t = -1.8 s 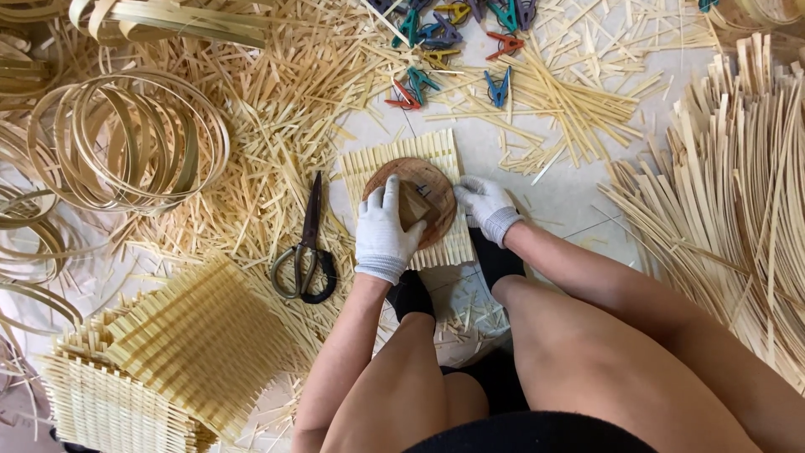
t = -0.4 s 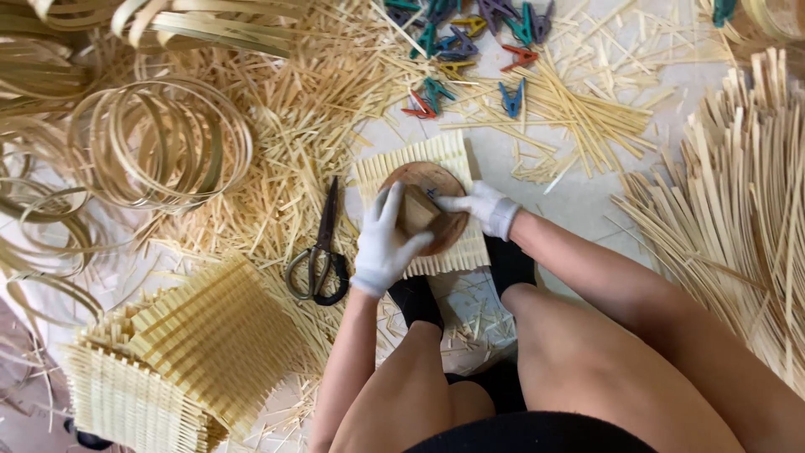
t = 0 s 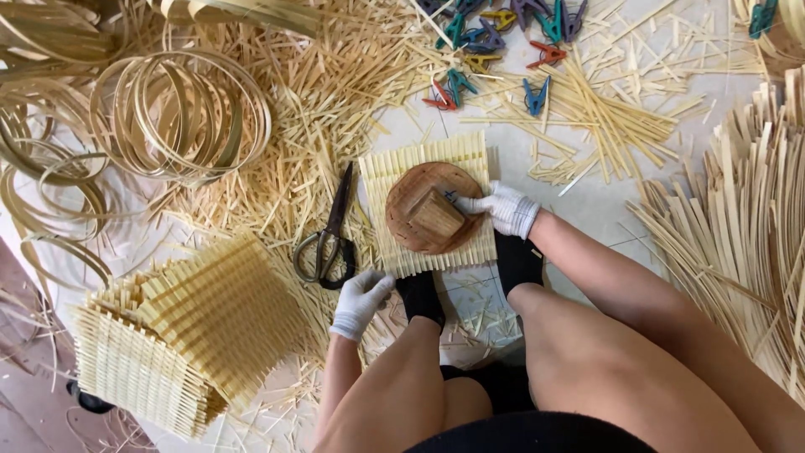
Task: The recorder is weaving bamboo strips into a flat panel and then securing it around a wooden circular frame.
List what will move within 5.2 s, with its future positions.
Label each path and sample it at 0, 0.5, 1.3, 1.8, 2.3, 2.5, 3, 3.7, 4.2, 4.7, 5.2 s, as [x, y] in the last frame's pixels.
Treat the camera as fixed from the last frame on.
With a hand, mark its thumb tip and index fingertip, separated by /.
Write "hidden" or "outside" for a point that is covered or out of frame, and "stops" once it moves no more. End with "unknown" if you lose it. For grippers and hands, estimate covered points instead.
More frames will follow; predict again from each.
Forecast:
woven bamboo panel: [428, 204] [433, 204] [431, 203] [433, 200] [410, 198] [422, 197] [425, 193] [421, 188] stops
few thin bamboo strips: [374, 220] [349, 243] [358, 239] [251, 311] hidden hidden hidden hidden hidden hidden hidden
left hand: [392, 280]/[389, 281] [363, 275]/[362, 275] [367, 273]/[370, 273] [304, 325]/[304, 323] [322, 288]/[317, 282] [372, 227]/[378, 210] [423, 220]/[424, 195] [419, 246]/[422, 192] stops
right hand: [461, 201]/[452, 194] [463, 199]/[453, 190] [462, 199]/[453, 189] [461, 197]/[452, 187] [461, 199]/[422, 198] [453, 207]/[427, 214] [458, 229]/[440, 193] [472, 236]/[443, 187] [469, 229]/[447, 192] [471, 192]/[481, 171] [470, 192]/[482, 159]

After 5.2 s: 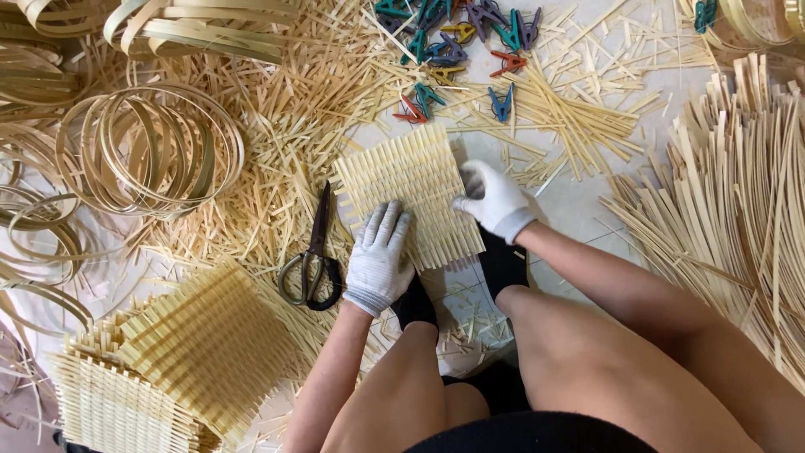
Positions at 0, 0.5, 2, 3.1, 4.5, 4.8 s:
bamboo hoop: hidden hidden hidden hidden [191, 149] [209, 198]
left hand: [404, 260]/[404, 212] [389, 238]/[393, 214] [432, 248]/[419, 207] [389, 218]/[387, 201] [235, 193]/[222, 183] [265, 229]/[267, 217]
right hand: [454, 204]/[463, 171] [425, 254]/[389, 186] [436, 247]/[416, 186] [431, 195]/[449, 169] [435, 211]/[410, 204] [432, 216]/[409, 204]

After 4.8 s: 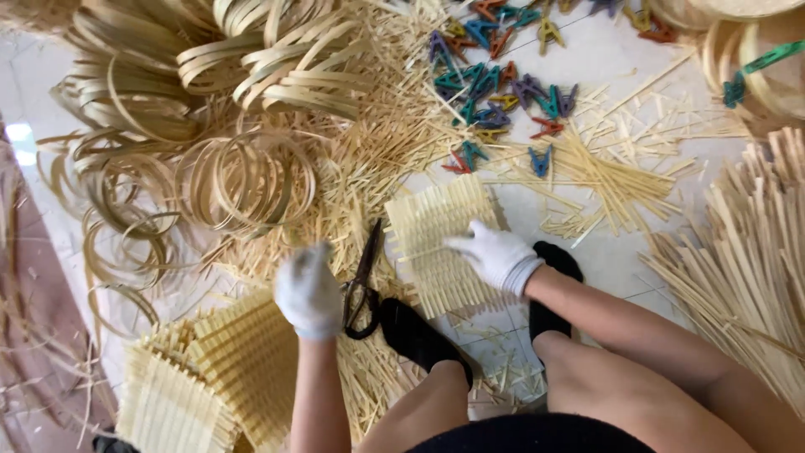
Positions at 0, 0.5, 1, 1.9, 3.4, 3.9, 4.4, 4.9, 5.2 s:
woven bamboo panel: [450, 244] [443, 241] [443, 241] [443, 241] [443, 252] [446, 267] [452, 276] [450, 270] [446, 261]
bamboo hoop: [277, 220] [446, 257] [444, 245] [448, 243] [443, 253] [445, 261] [452, 271] [450, 268] [453, 262]
left hand: [317, 251]/[321, 241] [389, 289]/[394, 267] [400, 253]/[389, 240] [406, 249]/[397, 239] [410, 229]/[412, 217] [413, 230]/[412, 225] [409, 242]/[398, 227] [464, 302]/[473, 306] [432, 284]/[434, 300]
right hand: [465, 255]/[444, 243] [474, 217]/[470, 208] [479, 221]/[479, 209] [483, 223]/[478, 206] [453, 217]/[450, 207] [430, 211]/[438, 215] [434, 219]/[440, 218] [388, 262]/[415, 257] [426, 202]/[447, 224]

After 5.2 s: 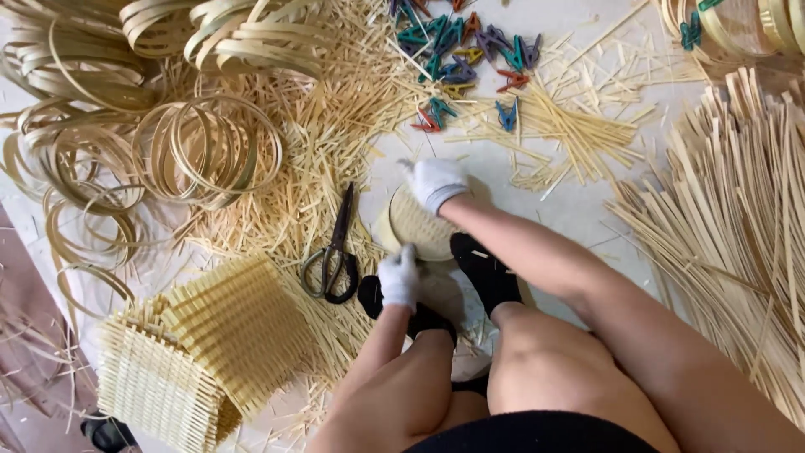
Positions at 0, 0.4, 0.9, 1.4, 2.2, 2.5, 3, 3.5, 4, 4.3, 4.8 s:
round wooden mold with block handle: hidden hidden hidden hidden [408, 182] [406, 171] [410, 181] [427, 203] [426, 206] [391, 160] [407, 193]
woven bamboo panel: [423, 221] [435, 225] [428, 226] [431, 235] [400, 179] [407, 188] [420, 197] [424, 205] [426, 206] [387, 159] [407, 195]
bamboo hoop: [430, 221] [436, 233] [429, 227] [432, 233] [408, 193] [409, 193] [418, 202] [427, 208] hidden hidden hidden
left hand: [411, 246]/[414, 262] [404, 203]/[403, 202] [393, 207]/[392, 199] [398, 208]/[400, 203] [377, 211]/[368, 182] [394, 209]/[376, 184] [403, 221]/[395, 207] [406, 242]/[403, 234] [309, 263]/[301, 259] [313, 278]/[286, 271] [347, 265]/[322, 261]
right hand: [399, 162]/[422, 184] [472, 207]/[472, 192] [420, 187]/[414, 185] [407, 186]/[419, 191] [432, 154]/[431, 125] [428, 183]/[418, 166] [445, 196]/[435, 182] [458, 230]/[451, 202] [418, 240]/[401, 198] [384, 204]/[379, 140] [399, 217]/[382, 172]

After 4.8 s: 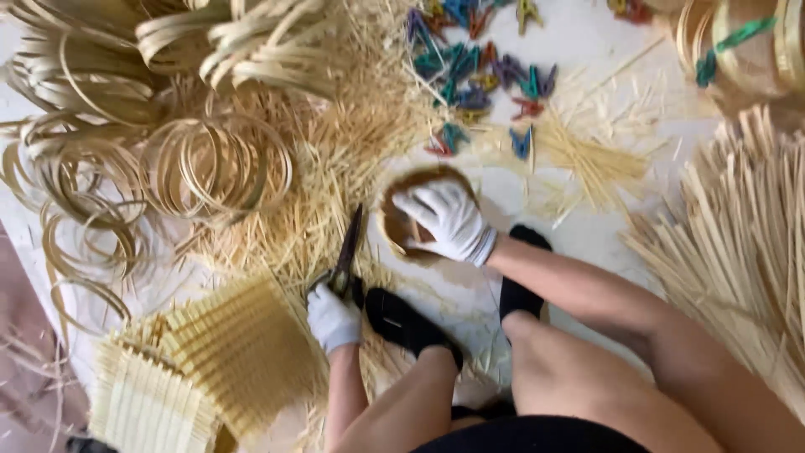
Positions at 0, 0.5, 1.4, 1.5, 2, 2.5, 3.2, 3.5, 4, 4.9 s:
round wooden mold with block handle: [420, 214] [420, 217] [430, 211] [430, 212] [436, 217] [437, 201] [438, 194] [435, 205] stops
woven bamboo panel: [420, 216] [420, 220] [435, 222] [432, 229] [453, 219] [456, 207] [452, 195] [445, 212] [452, 213] [451, 206]
large black scissors: [343, 268] [346, 274] [393, 273] [400, 277] [411, 286] [406, 284] [405, 280] [415, 270] [414, 281] [415, 282]
left hand: [351, 280]/[325, 276] [353, 290]/[329, 271] [388, 298]/[380, 276] [396, 294]/[389, 272] [403, 310]/[399, 294] [397, 304]/[392, 297] [399, 301]/[391, 291] [415, 288]/[410, 259] [404, 306]/[402, 287] [402, 296]/[399, 290]
right hand: [409, 237]/[395, 191] [420, 229]/[415, 176] [455, 233]/[432, 214] [453, 240]/[429, 221] [464, 240]/[452, 190] [478, 214]/[443, 183] [459, 215]/[453, 156] [461, 225]/[444, 182] [466, 226]/[450, 190] [460, 227]/[445, 173]

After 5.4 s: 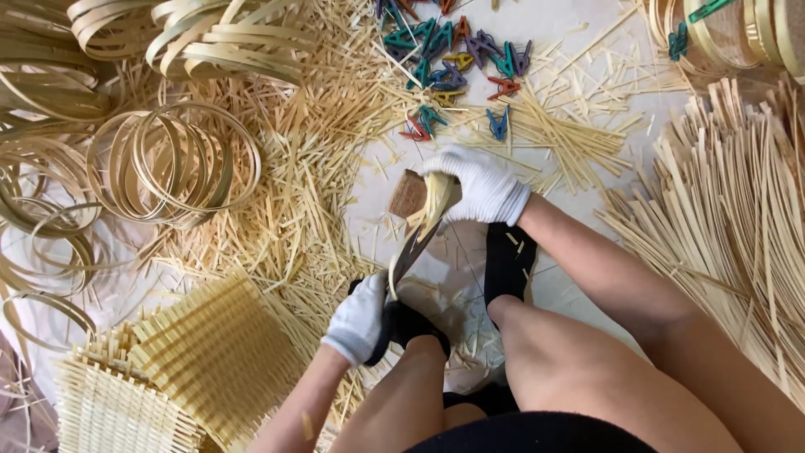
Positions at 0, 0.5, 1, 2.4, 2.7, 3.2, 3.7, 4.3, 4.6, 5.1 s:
round wooden mold with block handle: [416, 199] [420, 200] [428, 187] [429, 198] [434, 196] [433, 204] [462, 205] [427, 207] [425, 220] [424, 230]
woven bamboo panel: [434, 199] [438, 194] [443, 190] [449, 202] [454, 205] [453, 206] hidden hidden hidden hidden
large black scissors: [395, 277] [401, 282] [400, 279] [409, 273] [411, 280] [415, 283] [387, 327] [314, 254] [316, 273] [316, 273]
bamboo hoop: hidden hidden hidden [448, 205] [453, 206] [452, 208] [466, 206] [429, 206] [425, 218] [424, 227]
left hand: [388, 301]/[382, 281] [399, 301]/[390, 292] [398, 297]/[389, 284] [401, 297]/[395, 276] [403, 300]/[397, 294] [406, 308]/[399, 297] [375, 337]/[364, 335] [327, 257]/[320, 246] [383, 206]/[395, 204] [387, 205]/[396, 208]
right hand: [438, 226]/[423, 171] [447, 218]/[433, 162] [449, 215]/[427, 150] [452, 221]/[448, 189] [456, 224]/[452, 192] [448, 236]/[443, 185] [471, 187]/[478, 148] [457, 212]/[442, 178] [436, 192]/[432, 186] [439, 191]/[435, 197]

